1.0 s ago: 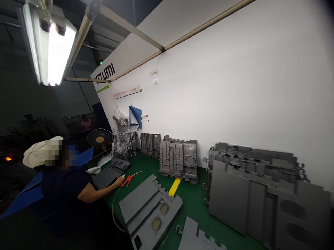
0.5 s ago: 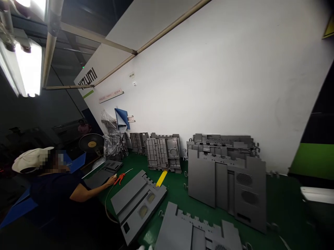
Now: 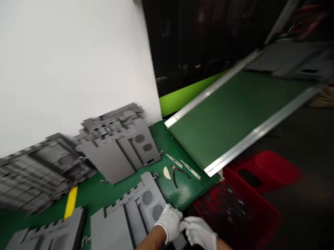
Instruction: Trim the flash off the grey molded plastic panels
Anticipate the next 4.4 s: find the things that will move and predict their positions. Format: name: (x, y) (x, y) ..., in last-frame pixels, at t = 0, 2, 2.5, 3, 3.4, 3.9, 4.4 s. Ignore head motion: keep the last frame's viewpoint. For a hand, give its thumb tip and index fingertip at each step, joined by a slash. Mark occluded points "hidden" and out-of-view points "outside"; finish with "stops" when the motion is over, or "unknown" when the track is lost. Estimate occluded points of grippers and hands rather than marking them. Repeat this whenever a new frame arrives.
red and black cutting pliers: (177, 174) hidden hidden (194, 230) (192, 222) (190, 221) (190, 219)

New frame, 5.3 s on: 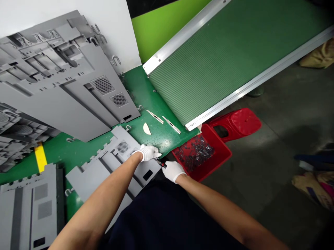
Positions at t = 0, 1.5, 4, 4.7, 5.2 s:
red and black cutting pliers: (162, 165) (163, 164) (174, 169) (162, 161) (155, 156)
right hand: (163, 168)/(166, 169) (163, 167)/(166, 168) (172, 173)/(176, 176) (165, 166)/(165, 167) (158, 161)/(160, 160)

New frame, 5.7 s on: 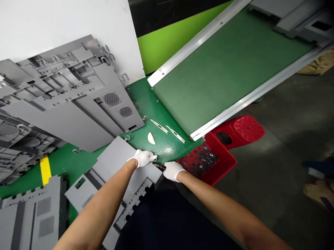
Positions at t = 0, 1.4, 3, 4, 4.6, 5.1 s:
grey molded plastic panel: (114, 186) (114, 189) (112, 186) (112, 193) (117, 195) (115, 193)
red and black cutting pliers: (161, 167) (161, 173) (158, 173) hidden hidden hidden
left hand: (157, 156)/(150, 161) (159, 161)/(154, 167) (158, 166)/(154, 169) (134, 139)/(131, 140) (143, 149)/(141, 153) (142, 149)/(138, 153)
right hand: (166, 172)/(166, 171) (165, 179)/(165, 177) (157, 176)/(163, 177) unknown

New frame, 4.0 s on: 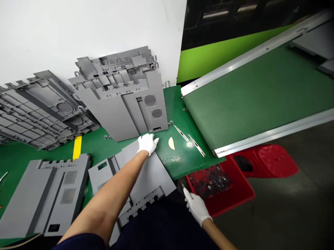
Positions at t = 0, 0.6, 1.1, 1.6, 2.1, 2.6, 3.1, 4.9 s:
red and black cutting pliers: hidden hidden hidden (164, 159) (163, 158) (162, 156) (168, 162) (199, 180)
left hand: (160, 138)/(156, 138) (165, 150)/(161, 153) (165, 150)/(159, 152) (165, 150)/(158, 152) (164, 148)/(160, 151) (163, 148)/(160, 151) (162, 147)/(160, 146) unknown

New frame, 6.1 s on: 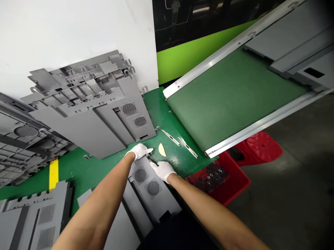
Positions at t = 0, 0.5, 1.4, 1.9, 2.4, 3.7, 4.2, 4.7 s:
grey molded plastic panel: (130, 203) (130, 204) (128, 207) (128, 210) (129, 210) (129, 193) (123, 205) outside
red and black cutting pliers: (152, 161) (151, 162) (150, 164) (152, 164) (151, 163) (179, 172) (172, 163) (172, 163)
white utility knife: (188, 148) (188, 148) (188, 148) (188, 148) (188, 148) (188, 148) (182, 142) (186, 159)
left hand: (154, 150)/(148, 155) (154, 151)/(148, 156) (153, 152)/(147, 157) (154, 153)/(149, 158) (154, 153)/(149, 157) (164, 151)/(157, 146) (135, 151)/(128, 156) outside
right hand: (151, 162)/(157, 169) (150, 164)/(155, 170) (148, 166)/(154, 173) (149, 165)/(156, 172) (148, 165)/(155, 170) (181, 162)/(177, 172) (184, 144)/(183, 144) (182, 157)/(183, 160)

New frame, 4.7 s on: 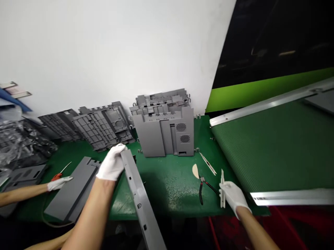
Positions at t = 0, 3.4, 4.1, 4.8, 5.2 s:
grey molded plastic panel: (140, 201) (138, 208) (135, 210) (131, 211) (129, 202)
white utility knife: (222, 189) outside outside (133, 183) (119, 150)
right hand: (220, 183)/(219, 186) outside outside (126, 194)/(141, 198) (116, 148)/(134, 152)

